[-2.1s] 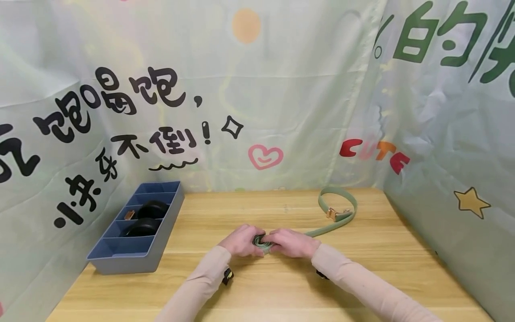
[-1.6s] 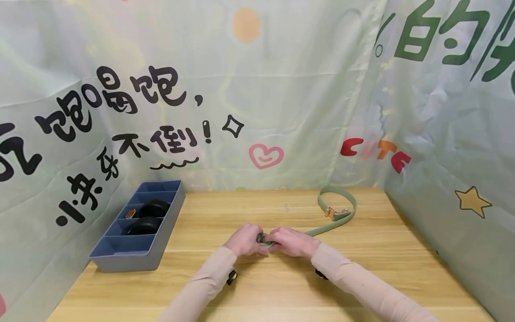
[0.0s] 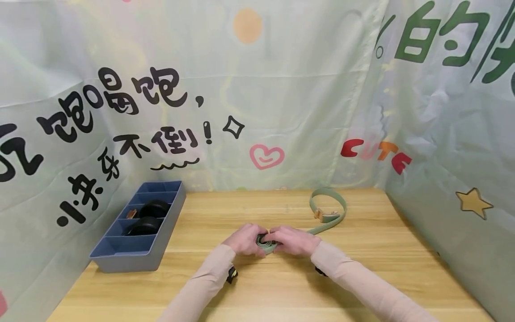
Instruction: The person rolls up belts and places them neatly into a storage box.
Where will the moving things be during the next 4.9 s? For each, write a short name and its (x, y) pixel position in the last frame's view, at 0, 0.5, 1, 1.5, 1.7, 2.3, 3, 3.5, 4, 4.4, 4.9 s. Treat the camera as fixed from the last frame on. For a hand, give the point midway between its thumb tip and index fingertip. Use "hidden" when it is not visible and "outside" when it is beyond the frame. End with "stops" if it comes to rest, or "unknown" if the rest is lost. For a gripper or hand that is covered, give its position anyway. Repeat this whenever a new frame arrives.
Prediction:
right hand: (271, 250) (270, 250) (270, 249) (270, 250) (269, 251) (305, 220) (341, 199) (299, 216) (270, 248) (267, 252) (268, 253)

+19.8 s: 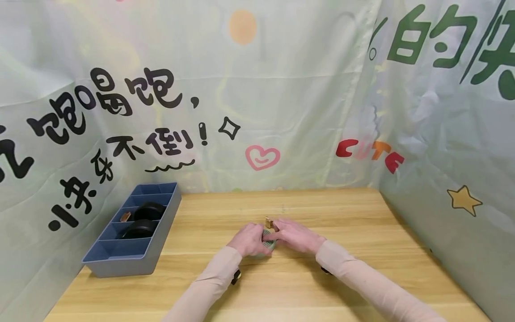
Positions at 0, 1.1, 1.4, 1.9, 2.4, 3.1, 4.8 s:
green belt with gold buckle: (269, 240) (268, 240) (269, 238) (273, 228) (267, 224) (217, 223) (132, 245)
left hand: (272, 247) (272, 243) (273, 239) (279, 228) (276, 225) (226, 225) (133, 245)
right hand: (272, 243) (280, 241) (275, 227) (273, 216) (271, 216) (245, 228) (150, 265)

